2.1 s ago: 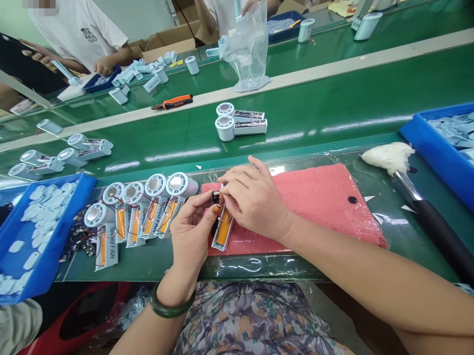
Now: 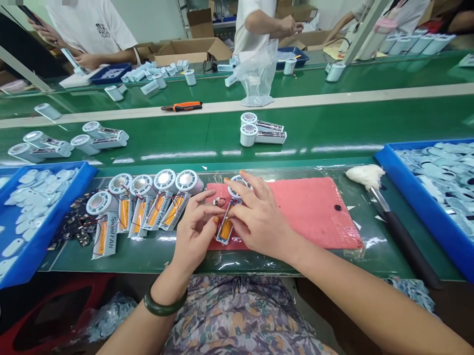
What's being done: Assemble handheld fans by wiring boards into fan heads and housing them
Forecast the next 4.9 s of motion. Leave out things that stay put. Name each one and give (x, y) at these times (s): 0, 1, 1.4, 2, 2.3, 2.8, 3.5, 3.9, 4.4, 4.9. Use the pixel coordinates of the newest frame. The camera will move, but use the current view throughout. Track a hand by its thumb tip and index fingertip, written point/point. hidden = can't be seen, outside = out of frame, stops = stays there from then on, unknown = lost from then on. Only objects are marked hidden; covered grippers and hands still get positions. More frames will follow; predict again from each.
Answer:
small black circuit board: (224, 207) (219, 201) (219, 205) (217, 200) (218, 201) (220, 201) (224, 202) stops
left hand: (219, 216)/(223, 215) (220, 213)/(216, 197) (220, 211)/(222, 196) (221, 209)/(223, 209) (225, 210)/(219, 196) (226, 208)/(222, 195) (226, 210)/(228, 195) (225, 211)/(232, 199) (226, 209)/(227, 195) (227, 211)/(233, 200)
right hand: (233, 215)/(231, 219) (236, 202)/(231, 206) (235, 203)/(234, 207) (232, 204)/(229, 209) (236, 199)/(232, 206) (236, 193)/(231, 200) (237, 195)/(232, 200) (237, 197)/(232, 203) (236, 199)/(231, 201) (236, 200)/(231, 205)

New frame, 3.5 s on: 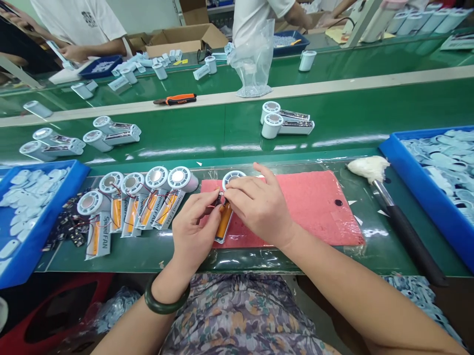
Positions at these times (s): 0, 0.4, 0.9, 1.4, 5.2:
fan body with orange battery: (226, 212) (226, 212) (226, 211) (226, 211) (195, 218)
small black circuit board: (221, 198) (223, 199) (221, 198) (223, 199) (182, 215)
left hand: (219, 208)/(221, 192) (219, 209)/(225, 197) (220, 208)/(220, 192) (221, 209)/(226, 198) (81, 213)/(65, 219)

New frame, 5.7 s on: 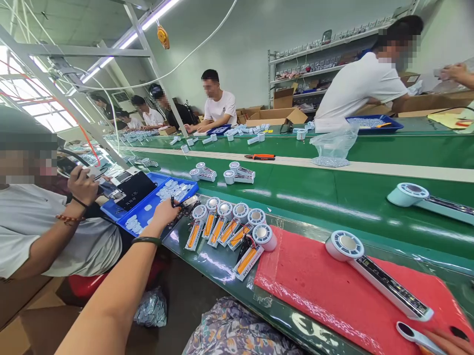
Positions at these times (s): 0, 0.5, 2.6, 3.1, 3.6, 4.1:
bunch of black strips: (185, 205) (193, 177) hidden hidden hidden hidden
light blue handheld fan: (374, 271) (374, 271) (374, 271) (374, 271) (374, 271) (355, 268)
small oval button cover: (423, 331) (434, 326) (434, 326) (434, 326) (434, 326) (410, 296)
left hand: (183, 206)/(178, 206) (199, 188)/(192, 186) unknown

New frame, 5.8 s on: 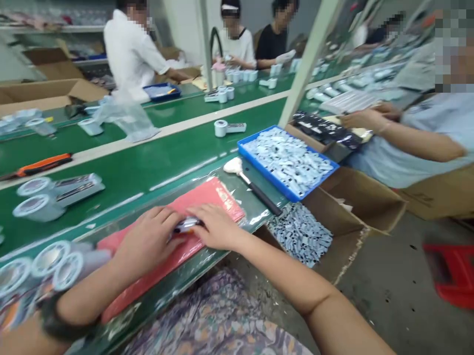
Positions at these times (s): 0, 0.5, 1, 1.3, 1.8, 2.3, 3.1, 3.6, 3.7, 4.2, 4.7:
light blue handheld fan: (180, 227) (170, 136) (192, 131) stops
light blue handheld fan: (230, 128) (230, 128) (230, 128) (230, 128) (233, 119) (194, 156) (187, 194) (189, 207) (192, 208) (186, 208) (176, 144)
small oval button cover: hidden hidden (265, 133) (209, 195) (209, 195) (209, 195) (191, 203) (199, 213) (204, 211) (199, 214) hidden
left hand: (182, 231)/(187, 225) (170, 142)/(179, 149) (101, 188)/(103, 182) (129, 168)/(133, 159) (238, 125)/(236, 119) (191, 170)/(199, 165) unknown
right hand: (193, 227)/(188, 211) (268, 143)/(266, 141) (254, 141)/(256, 146) (220, 196)/(212, 195) (217, 205)/(211, 203) (218, 200)/(209, 197) (191, 205)/(192, 201) (199, 219)/(194, 212) (201, 219)/(194, 211) (206, 213)/(202, 202) (265, 172)/(264, 177)

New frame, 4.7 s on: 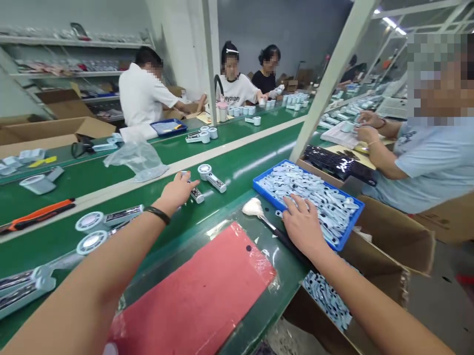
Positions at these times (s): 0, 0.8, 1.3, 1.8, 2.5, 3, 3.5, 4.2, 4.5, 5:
light blue handheld fan: (193, 190) (213, 178) stops
light blue handheld fan: (104, 238) (155, 239) (205, 286) (209, 287) (214, 302) (215, 309) (213, 266) (200, 189) stops
light blue handheld fan: (108, 218) (108, 218) (108, 218) (108, 218) (108, 218) (108, 218) (108, 218) (152, 199) (169, 219) (217, 299)
small oval button cover: hidden (235, 267) (223, 268) (218, 278) (223, 287) (219, 293) (218, 266) hidden hidden hidden
small oval button cover: hidden hidden hidden hidden hidden hidden hidden (274, 181) (240, 232) (241, 265)
left hand: (183, 189)/(195, 184) (159, 242)/(153, 236) (214, 287)/(213, 271) (208, 280)/(214, 280) (212, 298)/(214, 301) (211, 303)/(217, 296) (199, 257)/(208, 255) (162, 199)/(155, 196) (171, 223)/(176, 215) (208, 293)/(207, 276)
right hand: (287, 214)/(285, 220) (239, 276)/(237, 266) (228, 274)/(229, 276) (222, 275)/(220, 277) (224, 295)/(214, 273) (220, 305)/(213, 285) (243, 281)/(234, 255) (272, 185)/(269, 184) (251, 231)/(241, 230) (246, 271)/(244, 265)

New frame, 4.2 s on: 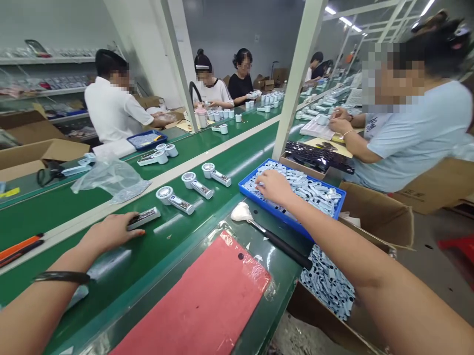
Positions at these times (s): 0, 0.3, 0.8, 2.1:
light blue handheld fan: (133, 223) (150, 247) (208, 352) outside
small oval button cover: (259, 183) (230, 243) (236, 277) (219, 316)
left hand: (145, 220)/(138, 218) (156, 246)/(161, 235) (200, 318)/(199, 299) (207, 341)/(214, 320)
right hand: (258, 187)/(255, 187) (241, 240)/(230, 241) (241, 282)/(239, 277) (222, 332)/(207, 310)

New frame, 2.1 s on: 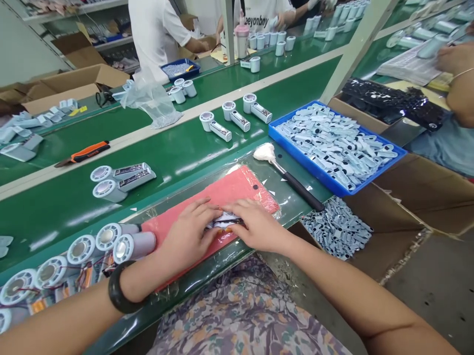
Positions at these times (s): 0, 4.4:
light blue handheld fan: (216, 220) (214, 121)
light blue handheld fan: (122, 184) (207, 208)
left hand: (216, 225)/(223, 217) (212, 211)/(214, 207)
right hand: (227, 225)/(218, 211) (221, 217)/(219, 199)

